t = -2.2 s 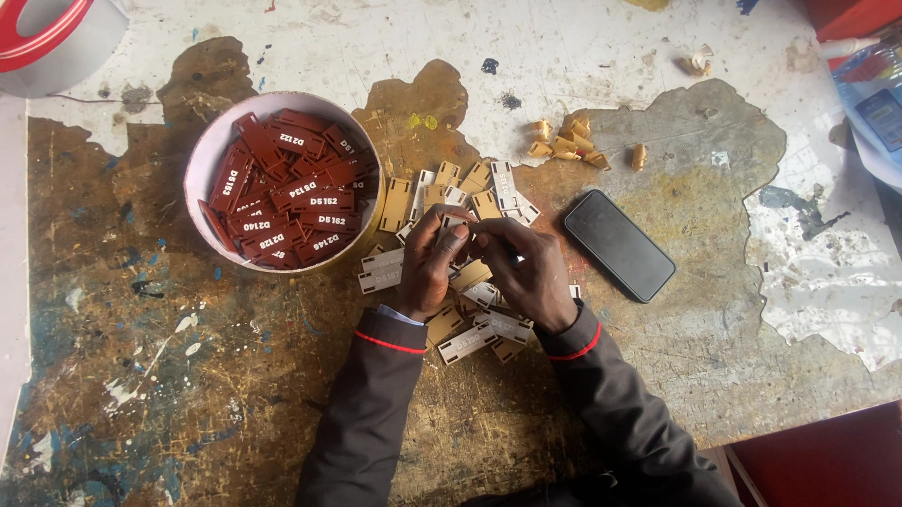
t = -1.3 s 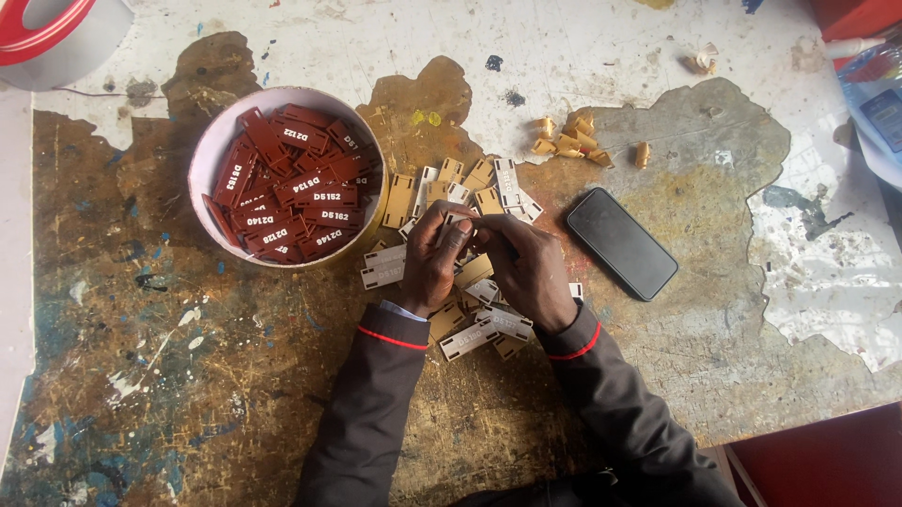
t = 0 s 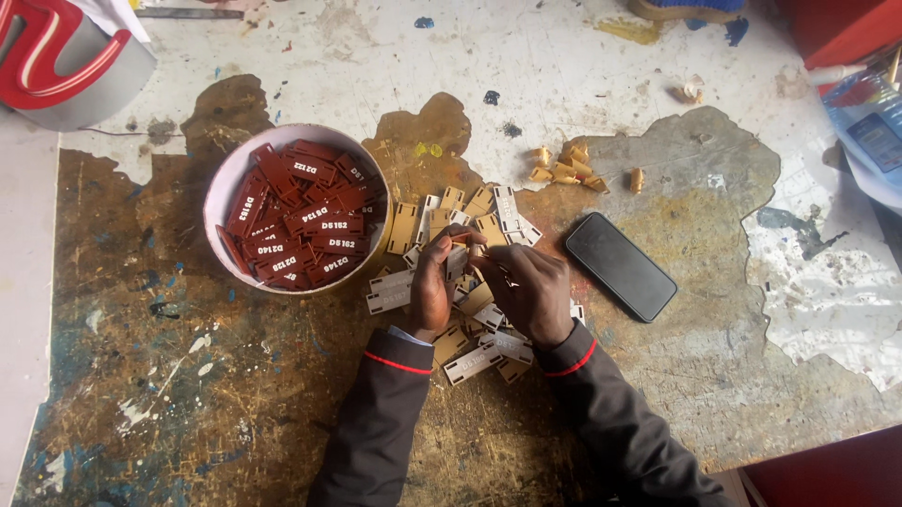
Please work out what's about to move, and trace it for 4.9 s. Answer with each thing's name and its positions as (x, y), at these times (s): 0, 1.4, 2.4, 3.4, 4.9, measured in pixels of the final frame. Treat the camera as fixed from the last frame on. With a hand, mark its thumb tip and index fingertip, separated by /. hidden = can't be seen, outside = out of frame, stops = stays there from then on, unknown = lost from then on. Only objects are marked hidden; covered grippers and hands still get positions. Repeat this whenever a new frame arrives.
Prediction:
dark red numbered tag: (459, 251) (463, 247) (431, 237) (444, 240) (467, 241)
teal and red utility knife: hidden hidden (548, 281) (560, 259) hidden
curled tan backing paper: (476, 249) (478, 261) hidden (554, 190) (554, 190)
left hand: (445, 239)/(480, 235) (444, 231)/(478, 224) (406, 218)/(438, 204) (418, 222)/(451, 205) (463, 237)/(477, 232)
right hand: (477, 259)/(482, 260) (488, 255)/(482, 268) (546, 220)/(553, 230) (560, 208)/(634, 171) (483, 246)/(483, 246)

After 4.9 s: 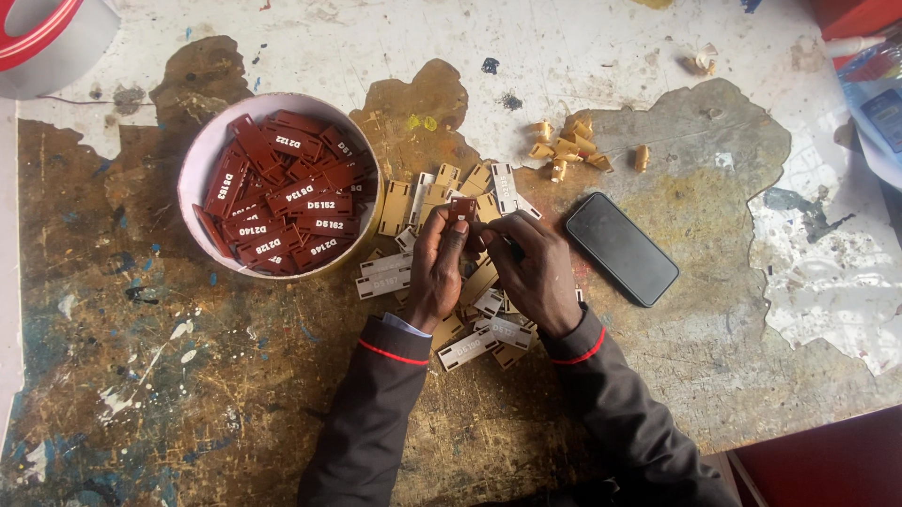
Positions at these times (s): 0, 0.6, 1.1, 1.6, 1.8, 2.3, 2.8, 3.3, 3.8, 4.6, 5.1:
dark red numbered tag: (464, 225) (469, 228) (467, 230) (468, 232) (467, 232) (469, 231) (468, 231) (469, 226) (467, 227) (447, 216) (437, 215)
left hand: (460, 221)/(474, 215) (462, 224)/(480, 219) (461, 224)/(480, 219) (460, 226)/(477, 225) (460, 223)/(478, 227) (461, 224)/(479, 223) (458, 226)/(478, 225) (458, 225)/(476, 228) (460, 225)/(480, 222) (471, 231)/(456, 192) (458, 220)/(447, 193)

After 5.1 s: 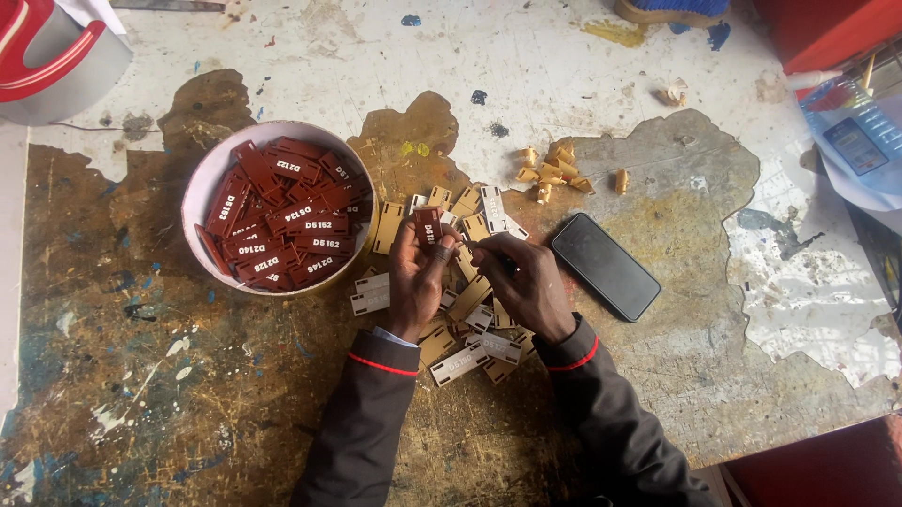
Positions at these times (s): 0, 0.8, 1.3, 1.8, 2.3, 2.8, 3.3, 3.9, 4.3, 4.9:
teal and red utility knife: hidden hidden hidden (511, 254) (494, 239) (495, 248) stops
left hand: (448, 238)/(438, 213) (451, 249)/(446, 205) (458, 256)/(454, 208) (450, 250)/(406, 189) (438, 250)/(406, 186) (439, 246)/(410, 186) (437, 242)/(412, 190) stops
right hand: (473, 255)/(471, 255) (497, 239)/(485, 239) (513, 231)/(502, 226) (485, 238)/(486, 229) (472, 253)/(457, 217) (460, 256)/(448, 231) (459, 257)/(447, 244) (464, 256)/(448, 238) (466, 257)/(449, 240) (466, 264)/(449, 245)

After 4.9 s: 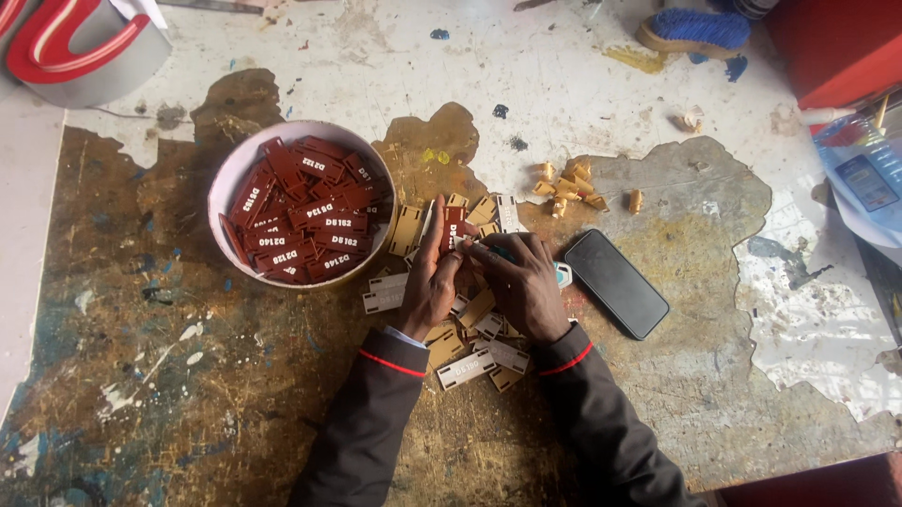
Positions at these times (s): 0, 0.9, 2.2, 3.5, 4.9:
left hand: (456, 249)/(437, 194) (455, 248)/(439, 194) (456, 249)/(445, 198) (457, 247)/(444, 195) (454, 233)/(474, 236)
right hand: (481, 269)/(466, 249) (479, 265)/(469, 250) (478, 263)/(468, 246) (486, 255)/(476, 226) (489, 259)/(496, 247)

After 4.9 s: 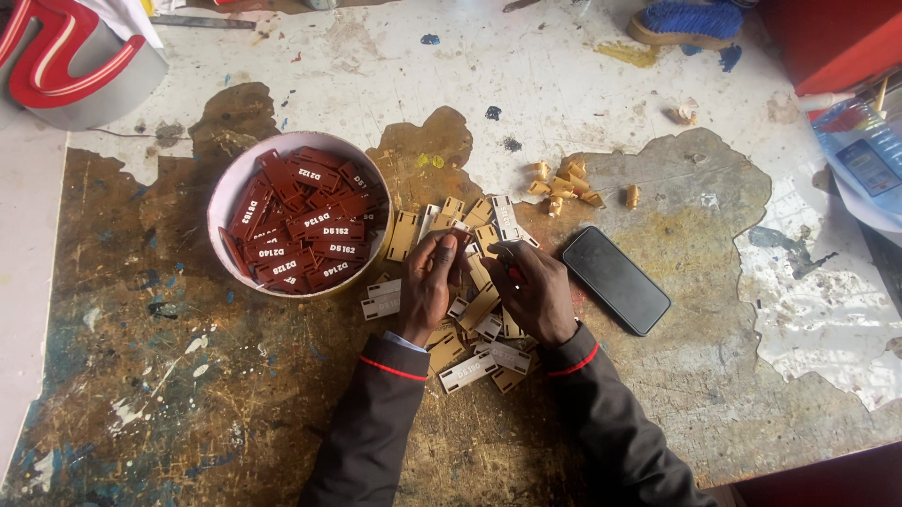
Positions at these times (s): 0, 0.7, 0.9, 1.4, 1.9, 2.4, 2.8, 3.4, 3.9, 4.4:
dark red numbered tag: (457, 253) (460, 264) (453, 263) (440, 239) (434, 230) (473, 247) (473, 253) (459, 249) (458, 255) (429, 223)
teal and red utility knife: (513, 269) (511, 250) (548, 241) (527, 255) (510, 258) (515, 260) (520, 259) (519, 256) (522, 250) (484, 250)
left hand: (449, 238)/(469, 240) (436, 248)/(471, 257) (445, 234)/(480, 254) (427, 231)/(454, 215) (431, 236)/(435, 204) (473, 255)/(481, 217) (473, 268)/(477, 230) (457, 255)/(456, 228) (464, 267)/(461, 249) (421, 227)/(430, 204)
right hand: (484, 263)/(490, 250) (470, 247)/(475, 243) (517, 225)/(518, 226) (492, 251)/(520, 242) (487, 258)/(501, 239) (482, 257)/(496, 234) (486, 267)/(499, 235) (492, 253)/(497, 230) (493, 245)/(503, 214) (475, 267)/(473, 219)

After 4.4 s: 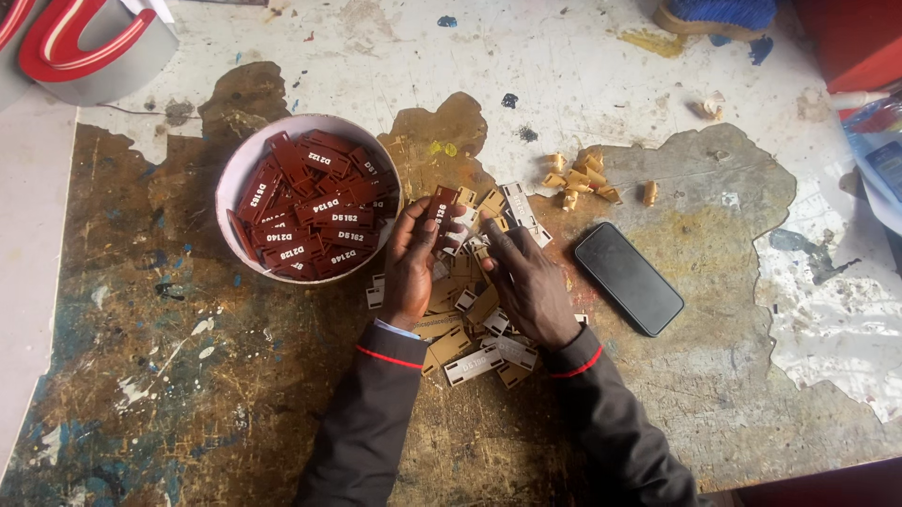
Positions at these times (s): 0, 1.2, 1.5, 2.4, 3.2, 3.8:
dark red numbered tag: (440, 215) (449, 225) (456, 228) stops
teal and red utility knife: (496, 246) (507, 248) (506, 254) stops
left hand: (432, 220)/(442, 196) (455, 238)/(443, 196) stops
right hand: (486, 263)/(485, 214) (490, 250)/(498, 207) (481, 268)/(468, 243) (484, 261)/(475, 239) stops

